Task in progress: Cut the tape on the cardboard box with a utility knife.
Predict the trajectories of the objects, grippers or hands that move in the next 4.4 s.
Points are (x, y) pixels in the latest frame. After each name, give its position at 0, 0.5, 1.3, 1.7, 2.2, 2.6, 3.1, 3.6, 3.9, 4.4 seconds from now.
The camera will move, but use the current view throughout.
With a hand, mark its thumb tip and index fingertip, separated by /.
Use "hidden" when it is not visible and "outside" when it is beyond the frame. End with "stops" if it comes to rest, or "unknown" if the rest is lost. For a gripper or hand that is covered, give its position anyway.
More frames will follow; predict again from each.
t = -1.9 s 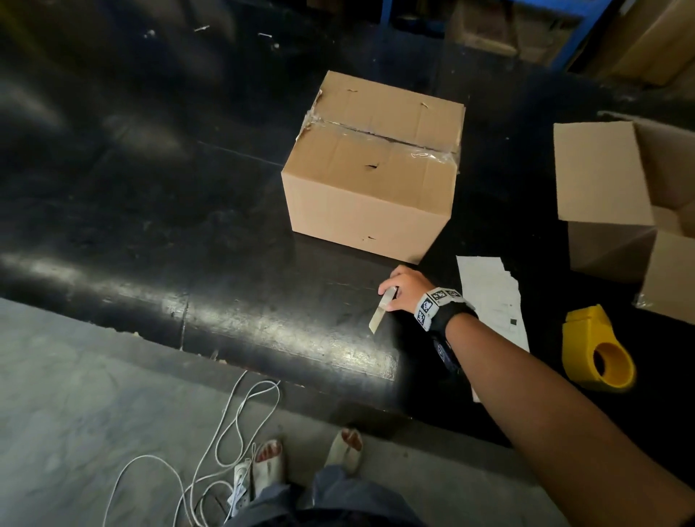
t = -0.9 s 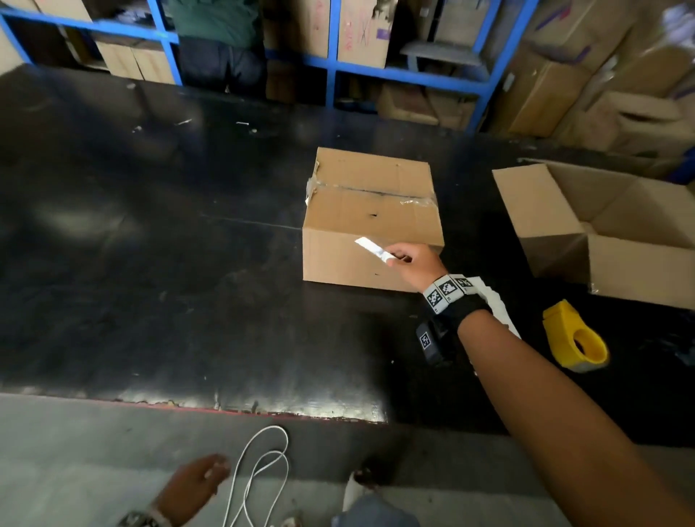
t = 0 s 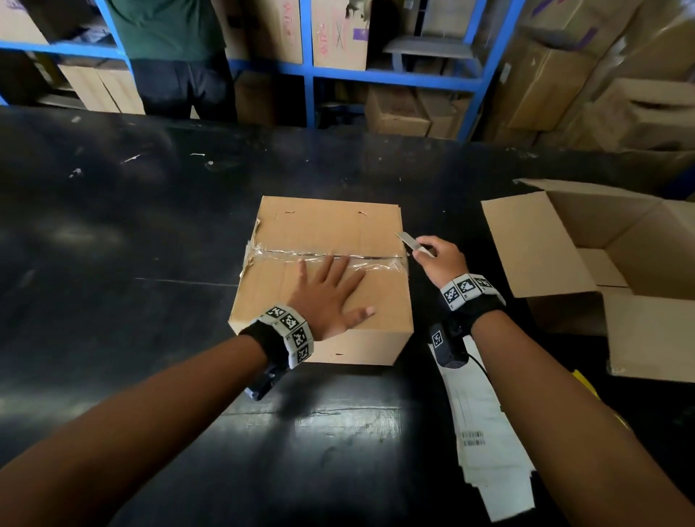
utility knife blade: (416, 244) (402, 257) (397, 266) (393, 273) (380, 280) (393, 285) (353, 259) (367, 253) (375, 244) (381, 254)
taped cardboard box with label: (324, 277) (299, 270) (298, 266) (298, 267) (297, 269) (297, 268) (300, 273) (312, 290) (313, 285) (328, 265)
left hand: (372, 308)/(361, 269) (307, 292)/(320, 261) (365, 281)/(366, 253) (362, 277)/(365, 253) (360, 275)/(365, 253) (348, 271)/(351, 246) (293, 273)/(278, 235) (279, 337)/(298, 288) (302, 323)/(311, 277) (325, 257)/(318, 226)
right hand: (415, 252)/(413, 241) (403, 263)/(402, 250) (400, 271)/(391, 263) (395, 279)/(391, 273) (381, 286)/(378, 282) (403, 290)/(396, 287) (363, 266)/(355, 257) (380, 260)/(370, 253) (388, 251)/(376, 245) (391, 261)/(383, 252)

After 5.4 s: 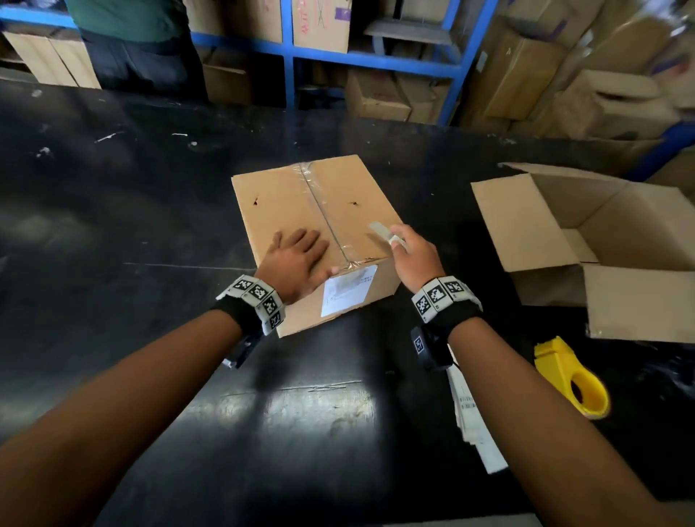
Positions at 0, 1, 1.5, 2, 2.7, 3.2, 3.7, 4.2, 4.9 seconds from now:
utility knife blade: (388, 235) (384, 262) (370, 260) (365, 261) (369, 275) (355, 272) (357, 261) (377, 262) (343, 181)
left hand: (336, 269)/(324, 248) (335, 264)/(331, 260) (336, 262)/(331, 257) (336, 262)/(329, 260) (320, 268)/(321, 265) (323, 265)/(321, 268) (325, 267)/(322, 267) (324, 266)/(321, 266) (294, 195)/(291, 184)
right hand: (397, 241)/(389, 229) (389, 265)/(385, 259) (374, 264)/(373, 258) (364, 262)/(365, 259) (371, 285)/(372, 276) (360, 282)/(357, 271) (360, 267)/(359, 261) (378, 265)/(378, 259) (352, 185)/(340, 180)

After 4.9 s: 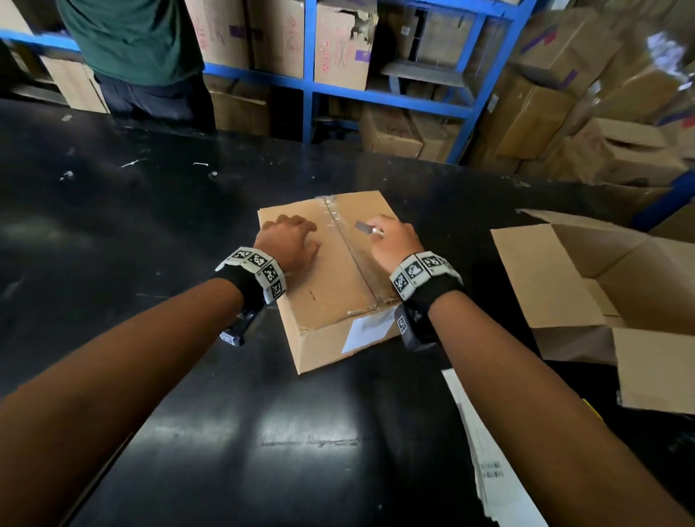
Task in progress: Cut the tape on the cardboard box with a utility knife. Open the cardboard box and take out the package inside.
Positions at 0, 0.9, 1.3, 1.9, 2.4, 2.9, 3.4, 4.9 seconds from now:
utility knife blade: (368, 228) (333, 199) (331, 204) (337, 216) (353, 241) (369, 273) (386, 297) (409, 414)
taped cardboard box with label: (339, 278) (334, 276) (332, 276) (334, 275) (339, 274) (341, 272) (342, 277) (354, 279)
left hand: (317, 239)/(314, 227) (328, 220)/(319, 207) (328, 219)/(320, 199) (319, 216)/(318, 199) (329, 247)/(331, 227) (339, 266)/(337, 245) (341, 273)/(338, 256) (349, 288)/(341, 259)
right hand: (377, 234)/(365, 227) (336, 202)/(331, 204) (335, 204)/(326, 203) (343, 221)/(346, 229) (353, 243)/(354, 241) (373, 274)/(369, 273) (391, 297)/(389, 296) (417, 343)/(421, 328)

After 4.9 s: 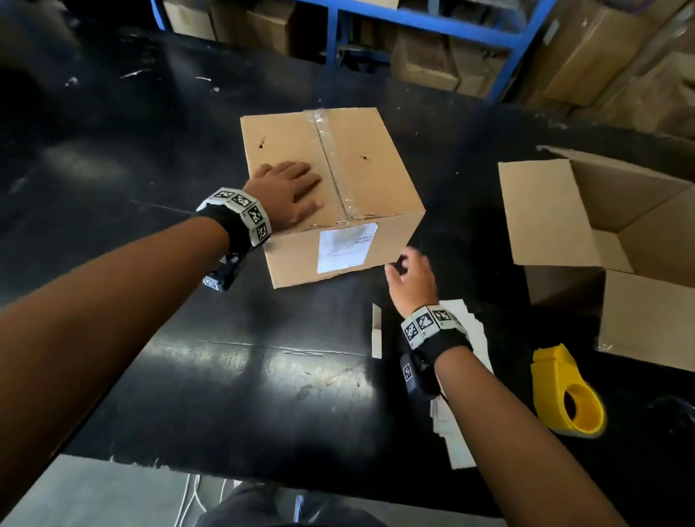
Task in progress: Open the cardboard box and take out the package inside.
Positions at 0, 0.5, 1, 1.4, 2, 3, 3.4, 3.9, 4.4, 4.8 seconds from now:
taped cardboard box with label: (330, 193) (326, 187) (292, 214) (293, 215) (285, 216) (259, 264) (276, 255) (290, 248) (281, 226) (274, 232)
left hand: (322, 200)/(319, 172) (308, 182)/(296, 155) (275, 236)/(257, 218) (235, 202)/(221, 178) (207, 173)/(198, 145) (155, 318)/(179, 303) (223, 246)/(230, 236) (272, 248)/(293, 243) (205, 161)/(219, 172) (189, 196)/(193, 179)
right hand: (389, 266)/(397, 254) (339, 205)/(368, 191) (349, 201)/(351, 186) (348, 202)/(356, 202) (333, 204)/(353, 191) (304, 317)/(302, 306) (307, 269)/(308, 272) (339, 193)/(341, 139) (341, 179)/(347, 119) (327, 179)/(346, 138)

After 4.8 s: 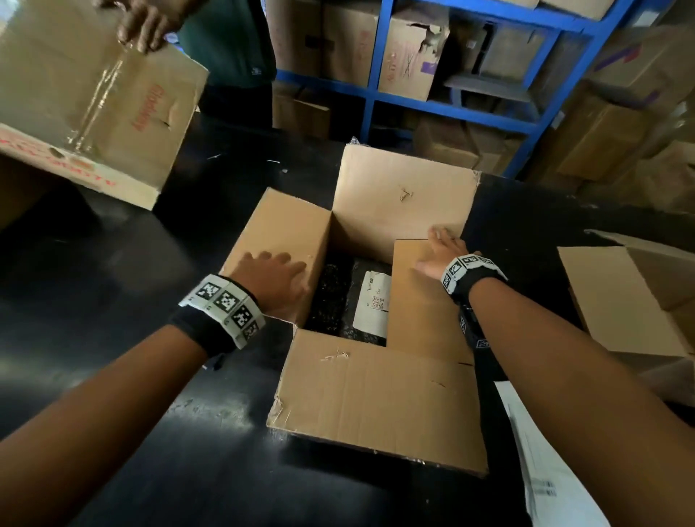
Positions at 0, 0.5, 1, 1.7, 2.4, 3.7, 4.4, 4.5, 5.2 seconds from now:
taped cardboard box with label: (367, 313) (364, 312) (383, 321) (395, 318) (391, 317) (385, 315) stops
black wrapped package with white label: (369, 302) (369, 302) (369, 302) (369, 302) (369, 302) (378, 315) (386, 306) (387, 304) (459, 230)
left hand: (308, 284)/(304, 266) (331, 300)/(328, 266) (314, 291)/(314, 253) (351, 271)/(341, 240) (338, 268)/(336, 250) (369, 279)/(355, 277) (381, 275)/(373, 244) (380, 272)/(375, 245) (447, 204)/(414, 130)
right hand: (416, 266)/(431, 229) (383, 309)/(385, 278) (513, 257)/(503, 234) (478, 284)/(476, 276) (399, 267)/(400, 276) (394, 283)/(417, 270) (409, 274)/(426, 259) (408, 270)/(421, 255) (507, 171)/(523, 139)

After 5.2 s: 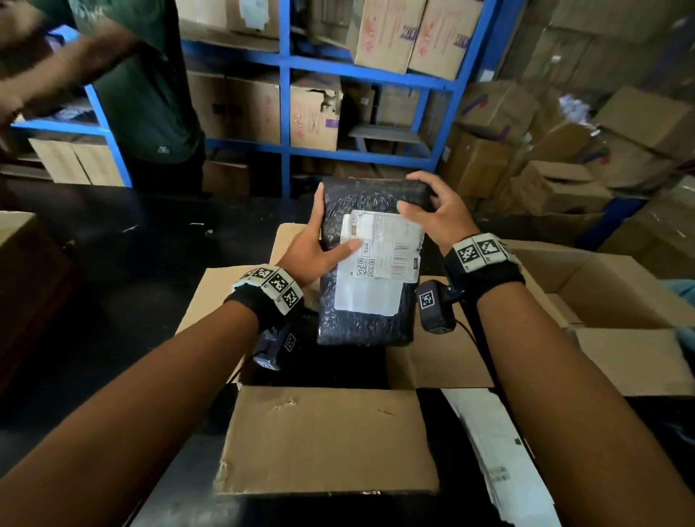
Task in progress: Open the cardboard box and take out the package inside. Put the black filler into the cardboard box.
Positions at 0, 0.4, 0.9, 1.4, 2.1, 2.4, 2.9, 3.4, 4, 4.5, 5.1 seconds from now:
black wrapped package with white label: (371, 262) (497, 288) outside outside (638, 271) (601, 286) (577, 300) (552, 314) (567, 303) stops
left hand: (357, 242)/(318, 186) (485, 246)/(437, 180) outside/(647, 244) (688, 269)/(647, 223) (611, 261)/(566, 229) (587, 277)/(546, 252) (566, 292)/(543, 273) (537, 325)/(507, 297) (603, 255)/(597, 255) outside outside
right hand: (398, 209)/(404, 183) (518, 225)/(536, 200) outside outside (620, 252)/(615, 230) (591, 271)/(586, 257) (566, 295)/(564, 272) (555, 309)/(552, 285) (623, 248)/(614, 248) outside outside

